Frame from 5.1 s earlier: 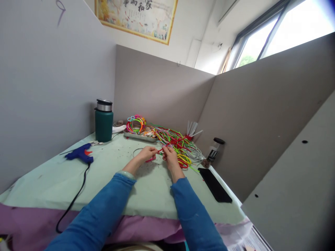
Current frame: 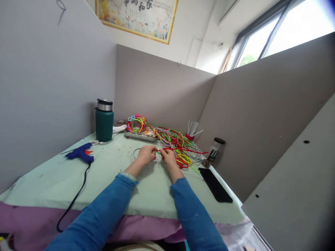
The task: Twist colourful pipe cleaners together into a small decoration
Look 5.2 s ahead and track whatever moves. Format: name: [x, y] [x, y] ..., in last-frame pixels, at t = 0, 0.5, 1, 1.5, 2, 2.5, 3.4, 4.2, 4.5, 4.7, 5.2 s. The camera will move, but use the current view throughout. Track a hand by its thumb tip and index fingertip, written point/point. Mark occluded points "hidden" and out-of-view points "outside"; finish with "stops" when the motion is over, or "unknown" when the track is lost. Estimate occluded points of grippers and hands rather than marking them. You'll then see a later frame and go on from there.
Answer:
red pipe cleaner: [181, 149] [182, 150] [183, 152] [183, 156] [184, 157] [181, 161] [183, 162] [182, 163] [183, 147] [171, 146] [177, 146]
left hand: [156, 152]/[158, 152] [159, 150]/[156, 153] [160, 151]/[159, 152] [158, 151]/[158, 151] [157, 149]/[156, 153] [157, 148]/[158, 147] [161, 153]/[157, 156] [158, 153]/[158, 153] [160, 154]/[157, 156] stops

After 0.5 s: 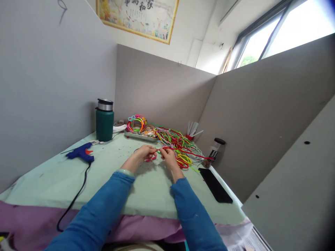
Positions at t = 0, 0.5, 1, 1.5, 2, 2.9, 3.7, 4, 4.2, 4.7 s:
red pipe cleaner: [182, 151] [183, 152] [183, 156] [184, 157] [181, 161] [183, 162] [182, 163] [183, 147] [172, 147] [177, 146]
left hand: [159, 150]/[156, 153] [160, 151]/[159, 152] [158, 151]/[158, 151] [157, 149]/[156, 153] [157, 148]/[158, 148] [161, 153]/[157, 156] [158, 153]/[158, 153] [160, 154]/[157, 156] stops

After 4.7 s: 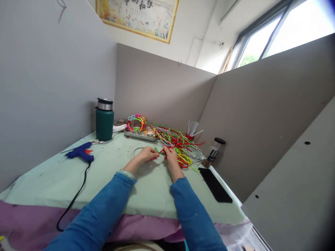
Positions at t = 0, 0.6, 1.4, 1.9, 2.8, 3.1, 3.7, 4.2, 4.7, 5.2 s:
red pipe cleaner: [177, 146] [171, 146] [167, 147] [166, 147] [167, 148] [168, 147] [171, 145] [184, 144] [182, 147] [170, 147]
thin wire headband with pink and green ends: [138, 148] [138, 148] [138, 148] [138, 148] [138, 149] [142, 148] [151, 151] stops
left hand: [161, 155]/[157, 158] [163, 155]/[159, 157] [158, 154]/[154, 159] [157, 154]/[155, 159] [158, 152]/[155, 155] [145, 162]/[145, 160] [154, 150]/[154, 152] [156, 150]/[156, 151] [158, 147]/[156, 150] [157, 144]/[155, 148]
right hand: [164, 146]/[165, 153] [168, 146]/[168, 151] [159, 150]/[161, 154] [158, 151]/[160, 155] [159, 151]/[161, 154] [160, 150]/[162, 153] [160, 148]/[161, 151] [159, 148]/[158, 148] [158, 148]/[157, 150] [161, 148]/[162, 150]

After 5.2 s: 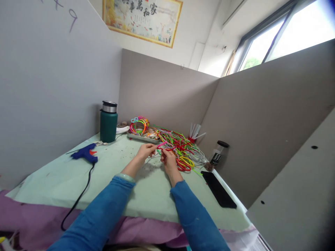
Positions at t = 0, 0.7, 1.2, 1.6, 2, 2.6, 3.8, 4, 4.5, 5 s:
red pipe cleaner: [173, 149] [177, 143] [168, 143] [165, 143] [149, 133] [149, 137] [176, 130] [178, 131] [187, 164] [185, 173]
thin wire headband with pink and green ends: [154, 153] [158, 152] [161, 162] [161, 161] [157, 151] [158, 154] [158, 154] [158, 153] [156, 154] [155, 157]
left hand: [159, 146]/[157, 150] [161, 150]/[158, 155] [167, 160]/[160, 166] [167, 160]/[161, 166] [161, 149]/[158, 153] [161, 155]/[160, 158] [160, 154]/[159, 155] [158, 151]/[158, 153] [157, 149]/[157, 151] [158, 148]/[158, 150]

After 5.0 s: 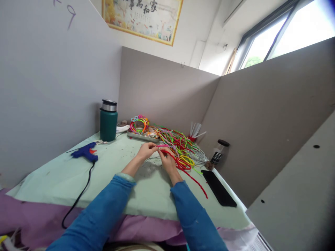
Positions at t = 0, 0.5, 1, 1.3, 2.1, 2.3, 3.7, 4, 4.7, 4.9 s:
red pipe cleaner: [185, 172] [185, 172] [185, 167] [182, 161] [171, 148] [170, 147] [179, 143] [178, 140] [178, 140] [183, 158]
left hand: [158, 147]/[158, 149] [157, 146]/[156, 149] [157, 146]/[155, 150] [159, 147]/[155, 150] [162, 153]/[160, 157] [161, 152]/[159, 156] [157, 150]/[156, 151] [157, 153]/[158, 153] [156, 151]/[156, 154] [157, 148]/[157, 149]
right hand: [160, 150]/[158, 152] [159, 150]/[157, 152] [158, 150]/[157, 152] [159, 149]/[158, 151] [168, 147]/[165, 149] [167, 147]/[166, 147] [167, 149]/[168, 143] [162, 149]/[161, 150] [159, 151]/[157, 151] [159, 151]/[157, 150]

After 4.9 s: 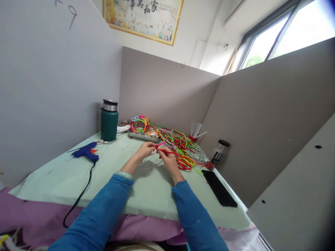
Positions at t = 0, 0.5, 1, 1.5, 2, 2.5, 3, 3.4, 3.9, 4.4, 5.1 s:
red pipe cleaner: [183, 158] [183, 164] [185, 161] [188, 156] [187, 157] [187, 159] [185, 162] [184, 168] [181, 158] [174, 151] [170, 146]
thin wire headband with pink and green ends: [154, 154] [152, 156] [152, 160] [153, 159] [152, 158] [153, 158] [154, 162] [155, 165] [155, 163] [152, 158] [161, 152]
left hand: [157, 148]/[158, 149] [159, 146]/[157, 149] [157, 145]/[154, 148] [160, 147]/[156, 151] [159, 149]/[155, 152] [160, 147]/[155, 151] [160, 147]/[155, 150] [162, 149]/[160, 153] [160, 146]/[156, 150] [156, 140]/[152, 144] [164, 154]/[163, 155]
right hand: [160, 151]/[158, 150] [160, 152]/[158, 152] [161, 150]/[160, 150] [161, 148]/[160, 152] [161, 150]/[161, 152] [161, 149]/[160, 151] [161, 148]/[159, 151] [163, 148]/[163, 151] [165, 147]/[163, 147] [167, 145]/[163, 143] [172, 144]/[168, 146]

